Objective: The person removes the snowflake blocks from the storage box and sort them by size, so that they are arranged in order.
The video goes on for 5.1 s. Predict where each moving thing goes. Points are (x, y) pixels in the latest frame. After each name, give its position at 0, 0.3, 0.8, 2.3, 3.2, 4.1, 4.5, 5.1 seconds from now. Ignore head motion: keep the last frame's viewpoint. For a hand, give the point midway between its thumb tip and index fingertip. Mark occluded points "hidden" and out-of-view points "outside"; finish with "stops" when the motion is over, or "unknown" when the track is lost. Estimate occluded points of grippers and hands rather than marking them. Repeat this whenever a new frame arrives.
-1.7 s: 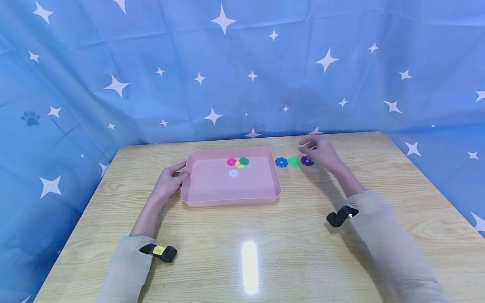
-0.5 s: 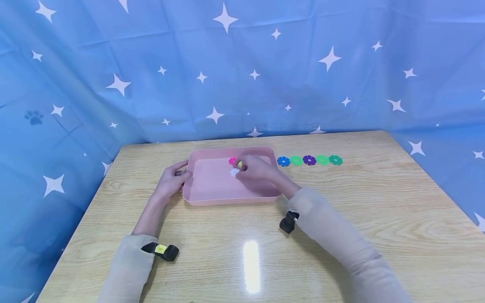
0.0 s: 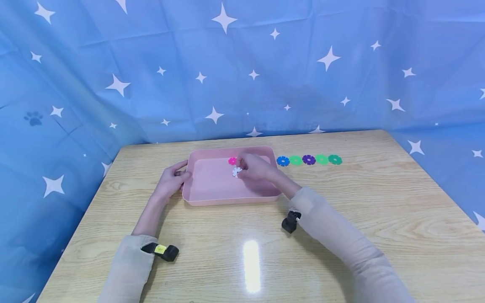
white snowflake block: (236, 172) (245, 169) (260, 155) (347, 157) stops
right hand: (244, 171) (251, 168) (267, 153) (355, 155) (348, 150) (293, 145) (270, 148) (249, 158)

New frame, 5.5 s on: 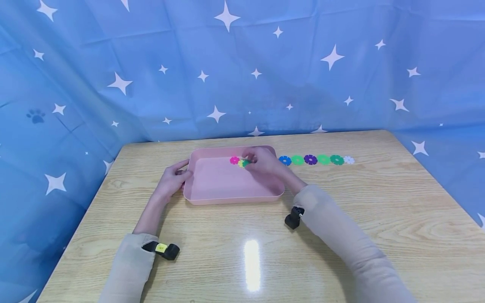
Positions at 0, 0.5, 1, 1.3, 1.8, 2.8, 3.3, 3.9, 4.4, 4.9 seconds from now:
dark green snowflake block: (246, 163) (248, 162) (263, 144) (284, 139) (323, 139) (361, 158) stops
right hand: (250, 163) (254, 160) (272, 144) (292, 138) (333, 138) (373, 158) (369, 157) (347, 145) (312, 142) (277, 146)

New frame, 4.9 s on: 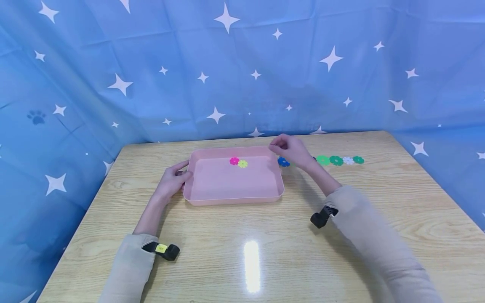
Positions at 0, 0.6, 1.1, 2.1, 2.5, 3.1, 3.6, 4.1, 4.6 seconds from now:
yellow snowflake block: (242, 164) (242, 164) (242, 165) (259, 152) (275, 149) (323, 148) (360, 152) (370, 158) (369, 159)
right hand: (277, 147) (249, 161) (248, 165) (267, 152) (284, 147) (332, 147) (370, 151) (382, 159) (379, 155)

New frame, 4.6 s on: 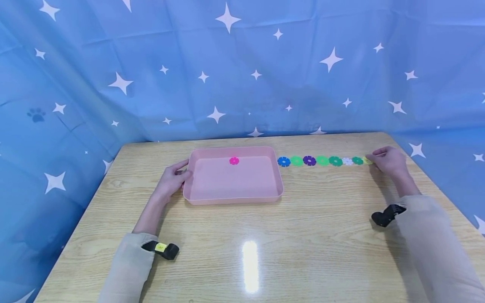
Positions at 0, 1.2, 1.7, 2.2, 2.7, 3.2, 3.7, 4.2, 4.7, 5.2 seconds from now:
hot pink snowflake block: (234, 161) (234, 161) (234, 161) (234, 161) (234, 164) (236, 166) (248, 157) (269, 147) (309, 143) (352, 145)
right hand: (377, 156) (289, 145) (257, 156) (243, 161) (238, 165) (242, 166) (257, 158) (278, 148) (317, 144) (360, 145)

